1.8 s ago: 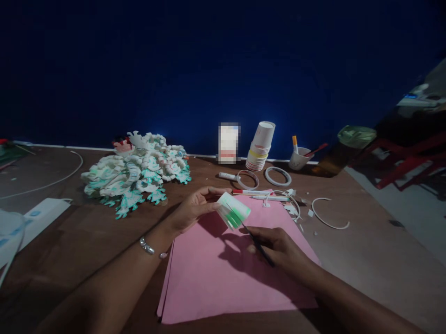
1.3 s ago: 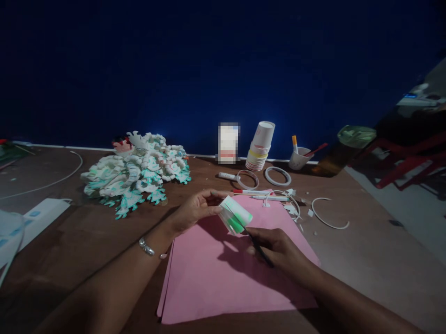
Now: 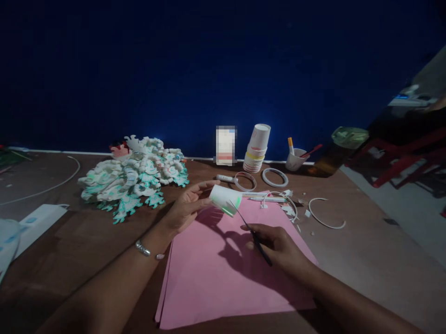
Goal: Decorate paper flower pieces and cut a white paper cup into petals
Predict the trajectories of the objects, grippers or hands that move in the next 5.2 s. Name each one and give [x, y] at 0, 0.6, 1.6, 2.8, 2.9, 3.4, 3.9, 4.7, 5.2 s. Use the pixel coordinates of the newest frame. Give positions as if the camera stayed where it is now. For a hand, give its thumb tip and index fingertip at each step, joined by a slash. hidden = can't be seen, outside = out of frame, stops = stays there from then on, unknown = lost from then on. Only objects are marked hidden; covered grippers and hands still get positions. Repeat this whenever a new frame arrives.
white paper cup with green print: [225, 200] [225, 202] [228, 209] [227, 212] [228, 215] [230, 215] [231, 214] [233, 212] [213, 197]
black-handled scissors: [253, 236] [248, 234] [252, 240] [252, 240] [251, 240] [256, 233] [255, 232] [257, 233] [270, 216]
left hand: [215, 202]/[217, 184] [213, 199]/[217, 185] [216, 207]/[223, 190] [222, 209]/[225, 193] [224, 210]/[227, 196] [219, 198]/[229, 197] [239, 242]/[232, 188] [237, 235]/[232, 193] [212, 194]/[209, 182]
right hand: [247, 244]/[238, 230] [259, 243]/[241, 229] [249, 249]/[237, 240] [244, 248]/[236, 238] [244, 249]/[235, 240] [247, 239]/[239, 232] [247, 238]/[239, 230] [247, 238]/[239, 227] [275, 225]/[266, 212]

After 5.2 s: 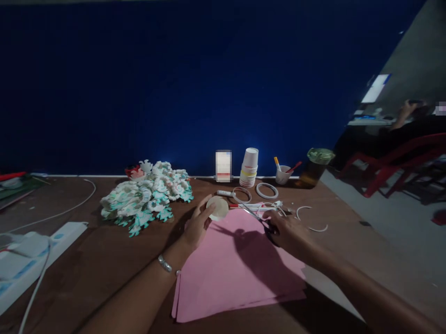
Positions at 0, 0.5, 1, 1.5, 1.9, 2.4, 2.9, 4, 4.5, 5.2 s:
white paper cup with green print: [217, 208] [223, 209] [238, 225] [244, 226] [242, 226] [246, 232] [244, 229] stops
black-handled scissors: [265, 223] [291, 229] stops
left hand: [216, 205]/[213, 196] [219, 201]/[221, 203] [234, 217]/[245, 222] [238, 233]/[239, 234] [241, 237]/[236, 242] [235, 247]/[241, 247] [236, 250]/[233, 240] [230, 266]/[232, 243] [228, 272]/[230, 247] [236, 273]/[252, 232]

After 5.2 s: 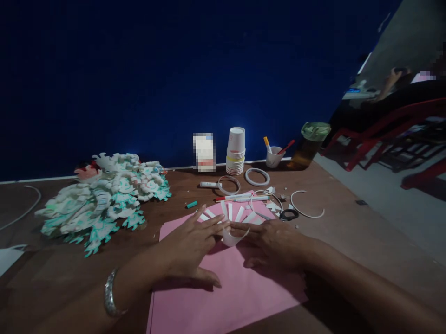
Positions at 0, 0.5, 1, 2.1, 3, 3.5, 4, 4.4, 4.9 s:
white paper cup with green print: [232, 229] [231, 230] [231, 232] [232, 234] [232, 240] [231, 241] [232, 240] [230, 238] [245, 222]
left hand: [223, 293]/[241, 235] [228, 295]/[242, 237] [230, 300]/[243, 237] [223, 291]/[232, 232] [220, 298]/[232, 235] [226, 296]/[234, 233] [226, 275]/[229, 223] [199, 257]/[189, 228] [212, 245]/[200, 219]
right hand: [248, 266]/[237, 237] [248, 271]/[238, 239] [249, 256]/[243, 241] [245, 251]/[228, 250] [248, 264]/[227, 262] [250, 290]/[230, 274] [249, 286]/[233, 275] [250, 282]/[231, 266] [255, 262]/[237, 251]

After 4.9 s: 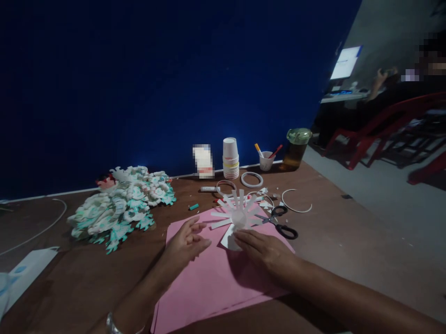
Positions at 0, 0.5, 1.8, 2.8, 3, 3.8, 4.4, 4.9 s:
white paper cup with green print: [239, 218] [230, 213] [233, 219] [232, 213] [232, 213] [230, 210] [230, 215] [230, 215]
left hand: [210, 236]/[202, 217] [211, 226]/[223, 229] unknown
right hand: [248, 250]/[233, 243] [243, 252]/[228, 246] [235, 225]/[239, 235] [235, 223]/[235, 228] [234, 229]/[235, 232] [230, 234]/[230, 233] [234, 222]/[231, 226] [237, 219]/[236, 228]

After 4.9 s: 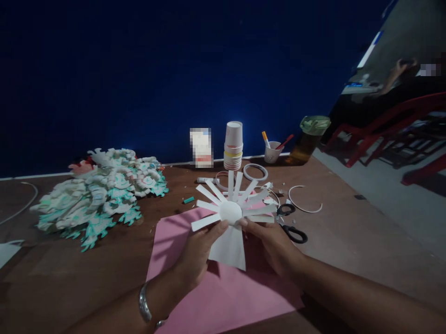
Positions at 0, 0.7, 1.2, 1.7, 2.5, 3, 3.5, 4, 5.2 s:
white paper cup with green print: [231, 214] [222, 209] [213, 204] [219, 206] [230, 214] [234, 218] [237, 219] stops
black-handled scissors: [282, 221] [282, 221] [280, 219] [278, 224] [269, 243] [269, 240] [271, 239] [274, 240] [267, 240]
left hand: [231, 222]/[236, 218] [230, 219]/[230, 217] [223, 217]/[223, 209] [223, 218]/[226, 214] [227, 225]/[229, 223] [227, 227]/[228, 225] [229, 226]/[229, 224] stops
right hand: [241, 221]/[238, 229] [234, 230]/[231, 230] [294, 226]/[281, 210] [301, 224]/[281, 217] [271, 253]/[280, 262] [272, 252]/[271, 261] [271, 252]/[277, 266] [274, 255]/[276, 261] [274, 254]/[274, 260]

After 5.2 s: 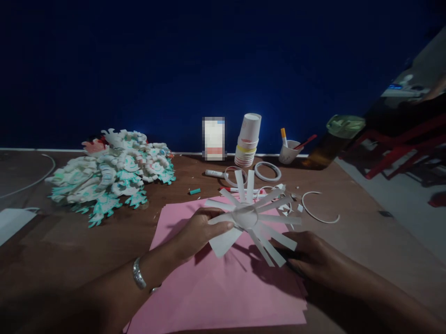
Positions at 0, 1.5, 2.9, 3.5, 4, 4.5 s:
white paper cup with green print: [245, 217] [244, 212] [236, 218] stops
black-handled scissors: [276, 246] [274, 246] [269, 251] [269, 251] [266, 240] [261, 244]
wide white paper cup offcut: hidden hidden hidden [231, 255] [222, 254] [218, 253]
left hand: [236, 224]/[238, 223] [235, 221]/[236, 223] [234, 224]/[234, 245] [236, 236]/[225, 266] [228, 235]/[207, 252] [230, 207]/[226, 180]
right hand: [281, 260]/[279, 267] [270, 259]/[272, 268] [261, 261]/[249, 261] [262, 265]/[251, 269] [281, 257]/[263, 247] [278, 259]/[260, 248]

